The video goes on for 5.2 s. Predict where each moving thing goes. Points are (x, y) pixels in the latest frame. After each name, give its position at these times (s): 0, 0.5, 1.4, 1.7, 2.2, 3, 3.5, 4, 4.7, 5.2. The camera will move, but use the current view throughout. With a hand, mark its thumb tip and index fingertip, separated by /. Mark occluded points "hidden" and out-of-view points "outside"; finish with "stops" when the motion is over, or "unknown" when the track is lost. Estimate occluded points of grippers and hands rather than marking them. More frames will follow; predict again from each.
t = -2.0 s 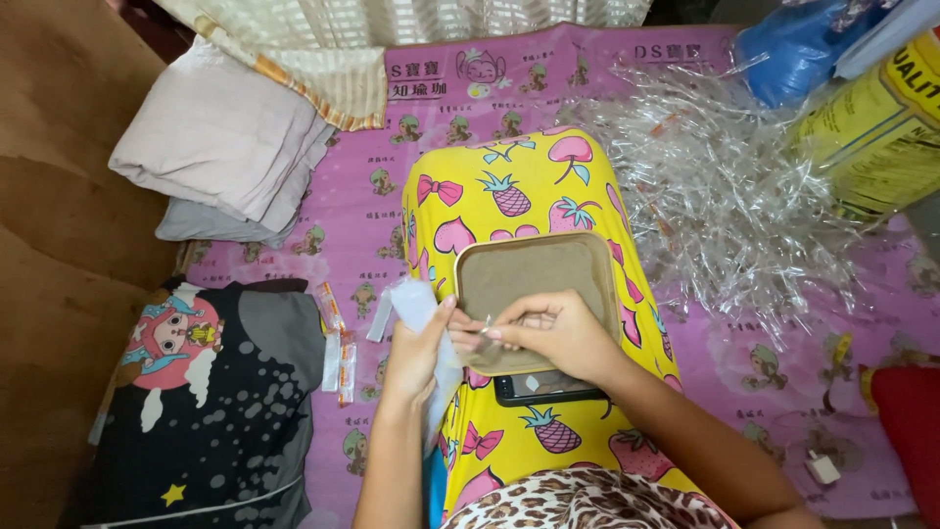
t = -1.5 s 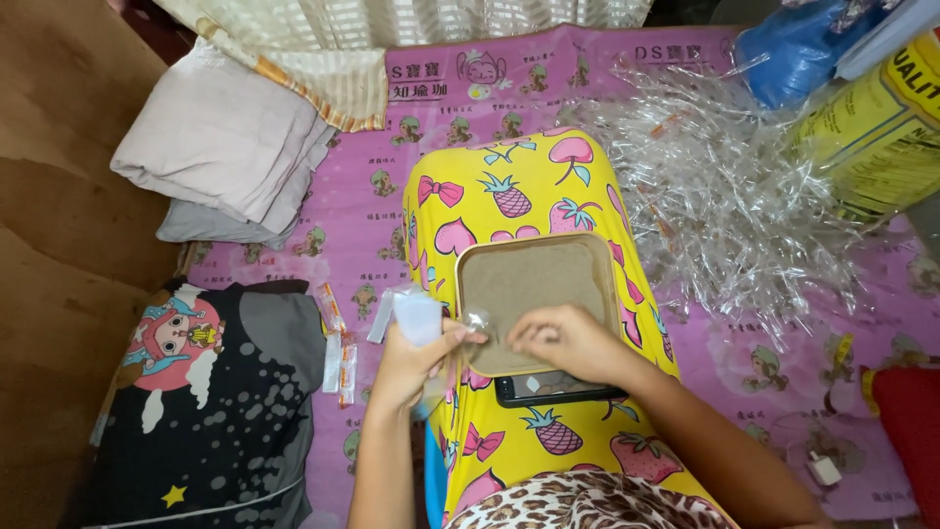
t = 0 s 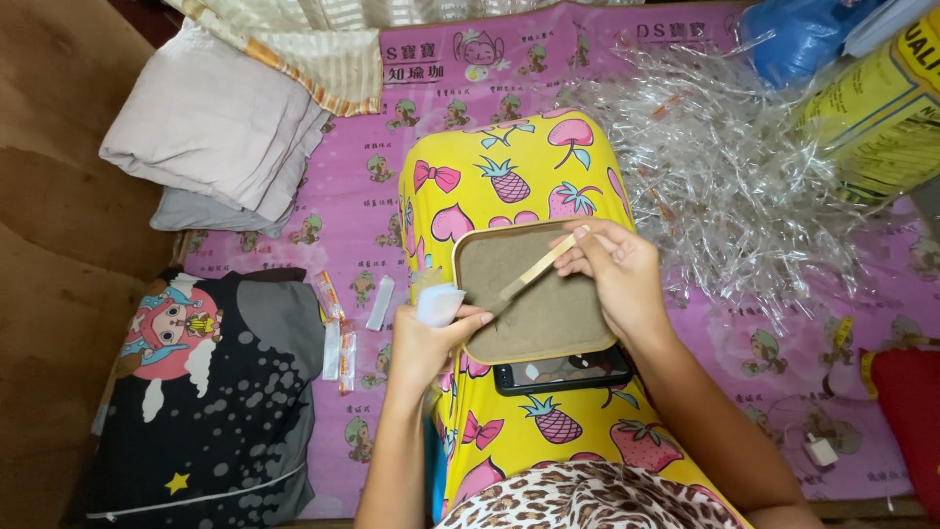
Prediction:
bundle of clear plastic sleeves: (438, 309) (444, 311) (429, 324) (459, 373) (454, 350) (442, 322) (462, 339) (445, 317) (421, 321) (400, 319)
flat wooden stick: (538, 267) (512, 295) hidden hidden hidden hidden hidden hidden hidden (513, 282)
narrow clear plastic sleeve: (485, 310) (484, 315) (423, 296) (513, 314) (506, 305) (475, 310) (546, 277) hidden hidden hidden
left hand: (490, 319)/(478, 310) (496, 319)/(484, 304) (491, 336)/(474, 329) (501, 402)/(501, 400) (507, 387)/(498, 370) (495, 327)/(472, 327) (516, 362)/(502, 357) (479, 325)/(495, 329) (469, 330)/(470, 331) (449, 322)/(454, 320)
right hand: (578, 230)/(564, 223) (535, 271)/(520, 259) (461, 331)/(440, 321) (550, 223)/(524, 220) (520, 253)/(499, 253) (485, 324)/(493, 316) (572, 226)/(566, 245) (505, 286)/(512, 249) (483, 329)/(477, 314) (537, 258)/(523, 253)

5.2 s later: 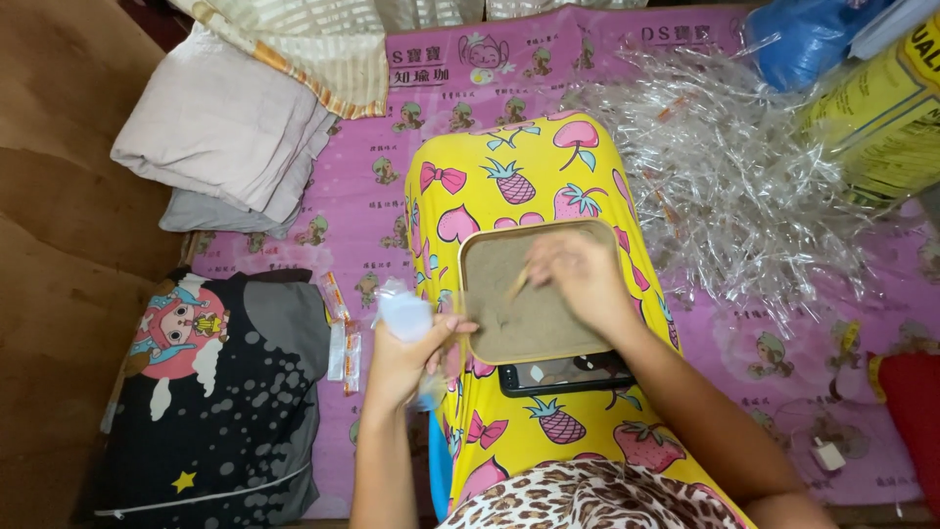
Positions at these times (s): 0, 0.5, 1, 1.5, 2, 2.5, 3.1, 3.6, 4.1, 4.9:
bundle of clear plastic sleeves: (407, 319) (431, 312) (444, 305) (457, 312) (382, 316) (459, 353) (437, 336) (441, 318) (460, 318) (465, 315)
narrow clear plastic sleeve: (467, 332) (479, 321) (488, 308) (488, 324) (440, 317) (467, 318) (513, 304) (471, 314) (488, 315) (816, 160)
left hand: (455, 322)/(460, 320) (489, 321)/(467, 335) (497, 319)/(479, 311) (494, 322)/(474, 339) (440, 308)/(443, 301) (508, 383)/(495, 379) (486, 347)/(487, 346) (478, 320)/(496, 325) (502, 323)/(491, 334) (491, 325)/(493, 353)
right hand: (543, 259)/(529, 254) (561, 240)/(550, 233) (563, 239)/(550, 232) (555, 249)/(543, 237) (507, 340)/(491, 330) (488, 316)/(461, 316) (530, 274)/(509, 283) (485, 349)/(480, 308) (487, 319)/(496, 316) (719, 167)/(782, 165)

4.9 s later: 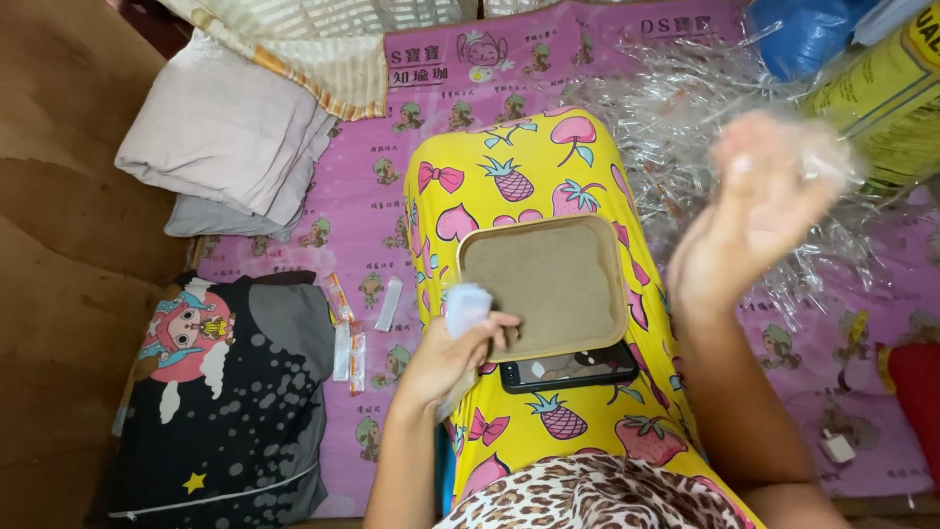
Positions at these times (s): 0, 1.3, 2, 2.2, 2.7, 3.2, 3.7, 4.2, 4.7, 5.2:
bundle of clear plastic sleeves: (466, 313) (416, 318) (431, 317) (433, 316) (439, 312) (443, 313) (440, 316) (389, 318) (475, 361) (430, 327)
flat wooden stick: hidden hidden (522, 260) (534, 264) (551, 266) (551, 270) (516, 293) (517, 318) (519, 340) (519, 340)
narrow clear plastic sleeve: hidden (475, 332) (490, 319) (490, 307) (492, 304) (498, 315) (489, 314) (444, 318) (489, 318) (528, 301)
left hand: (492, 323)/(495, 351) (482, 318)/(478, 317) (486, 330)/(483, 318) (490, 322)/(486, 313) (499, 318)/(482, 313) (499, 327)/(486, 315) (495, 327)/(484, 312) (442, 310)/(441, 305) (527, 399)/(519, 391) (494, 359)/(492, 353)
right hand: (717, 159)/(780, 156) (520, 349)/(505, 332) (552, 243)/(540, 235) (569, 236)/(558, 227) (589, 226)/(577, 214) (593, 228)/(578, 217) (552, 275)/(534, 264) (508, 357)/(495, 339) (507, 287)/(477, 289) (535, 268)/(510, 272)

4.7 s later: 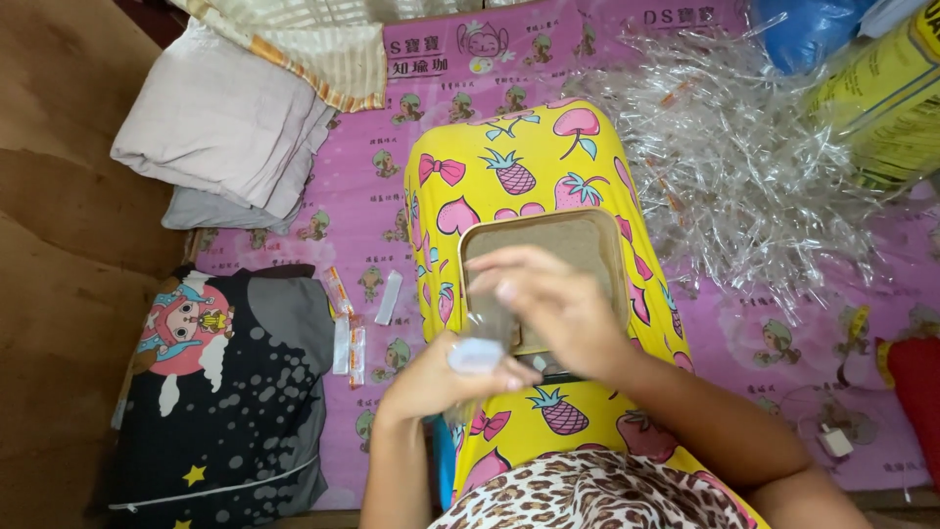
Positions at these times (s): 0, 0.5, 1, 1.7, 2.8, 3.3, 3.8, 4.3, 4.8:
bundle of clear plastic sleeves: (474, 356) (429, 321) (447, 318) (449, 314) (455, 314) (426, 304) (427, 316) (423, 309) (431, 304)
flat wooden stick: (517, 336) (517, 336) (517, 336) (517, 336) (517, 336) (519, 302) (521, 275) (522, 253) (538, 259)
narrow clear plastic sleeve: (489, 313) (528, 296) (459, 302) (495, 299) hidden hidden hidden hidden hidden
narrow clear plastic sleeve: hidden hidden hidden hidden (495, 322) (487, 358) (484, 338) (484, 318) (493, 302)
left hand: (526, 395)/(518, 386) (494, 353)/(491, 348) (487, 320)/(499, 318) (517, 318)/(493, 307) (490, 319)/(500, 333) (470, 295)/(490, 308) (494, 325)/(490, 318) (484, 313)/(484, 307) (492, 318)/(480, 309)
right hand: (507, 282)/(477, 283) (536, 262)/(510, 266) (492, 340)/(486, 305) (514, 293)/(510, 291) (496, 314)/(503, 316) (503, 372)/(502, 363) (524, 362)/(506, 345) (553, 232)/(545, 220) (572, 229)/(558, 218)

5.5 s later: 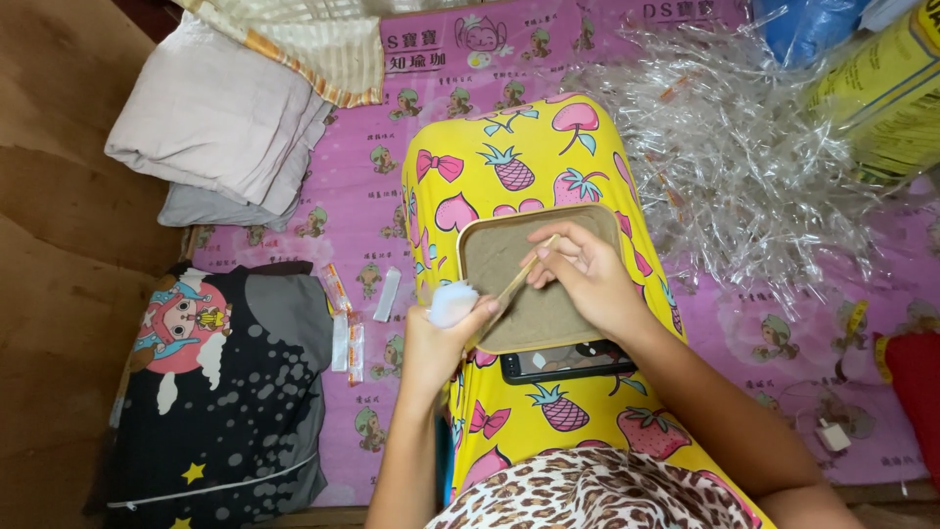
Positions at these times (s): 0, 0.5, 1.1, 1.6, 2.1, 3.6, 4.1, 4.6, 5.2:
bundle of clear plastic sleeves: (452, 304) (399, 305) (423, 324) (442, 363) (438, 314) (459, 309) (455, 313) (435, 319) (418, 325)
flat wooden stick: (523, 275) (527, 265) hidden hidden (517, 319) hidden hidden hidden (526, 252)
narrow clear plastic sleeve: (493, 307) (468, 305) (455, 314) (527, 310) (472, 310) (746, 149) hidden hidden hidden
left hand: (508, 302)/(490, 311) (465, 299)/(454, 299) (499, 348)/(481, 324) (491, 394)/(501, 389) (483, 318)/(495, 318) (484, 314)/(478, 358) (502, 332)/(499, 333) (481, 330)/(478, 336) (484, 323)/(472, 328)
right hand: (543, 250)/(531, 233) (550, 251)/(533, 234) (471, 335)/(450, 327) (558, 225)/(534, 217) (514, 285)/(491, 266) (786, 154)/(803, 166) (486, 323)/(491, 305) (492, 344)/(495, 336) (547, 231)/(533, 225)

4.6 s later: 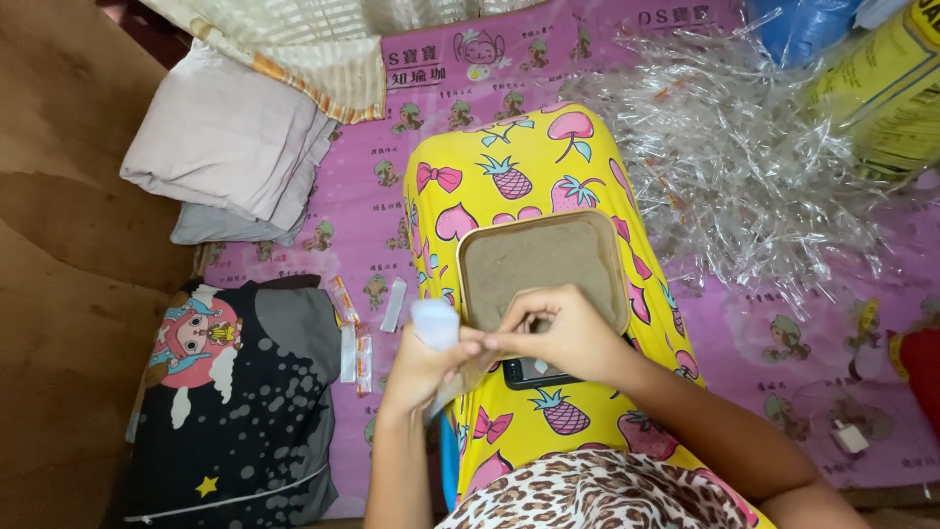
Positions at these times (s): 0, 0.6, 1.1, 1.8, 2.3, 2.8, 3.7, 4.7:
bundle of clear plastic sleeves: (436, 326) (419, 332) (433, 308) (449, 311) (383, 314) (434, 335) (477, 356) (436, 329)
flat wooden stick: hidden (525, 258) (536, 264) (516, 288) (524, 279) hidden hidden hidden
narrow clear plastic sleeve: (479, 350) (470, 333) (491, 309) (488, 319) (438, 310) (458, 317) (489, 284) (477, 328)
left hand: (482, 336)/(479, 342) (483, 329)/(472, 335) (489, 320)/(476, 310) (489, 317)/(473, 335) (438, 302)/(428, 299) (509, 370)/(492, 347) (524, 390)/(519, 393) (476, 330)/(491, 324)
right hand: (492, 350)/(494, 342) (545, 238)/(531, 232) (570, 227)/(554, 222) (539, 252)/(520, 233) (539, 273)/(517, 256) (473, 339)/(450, 336) (506, 292)/(495, 297) (484, 341)/(485, 328)

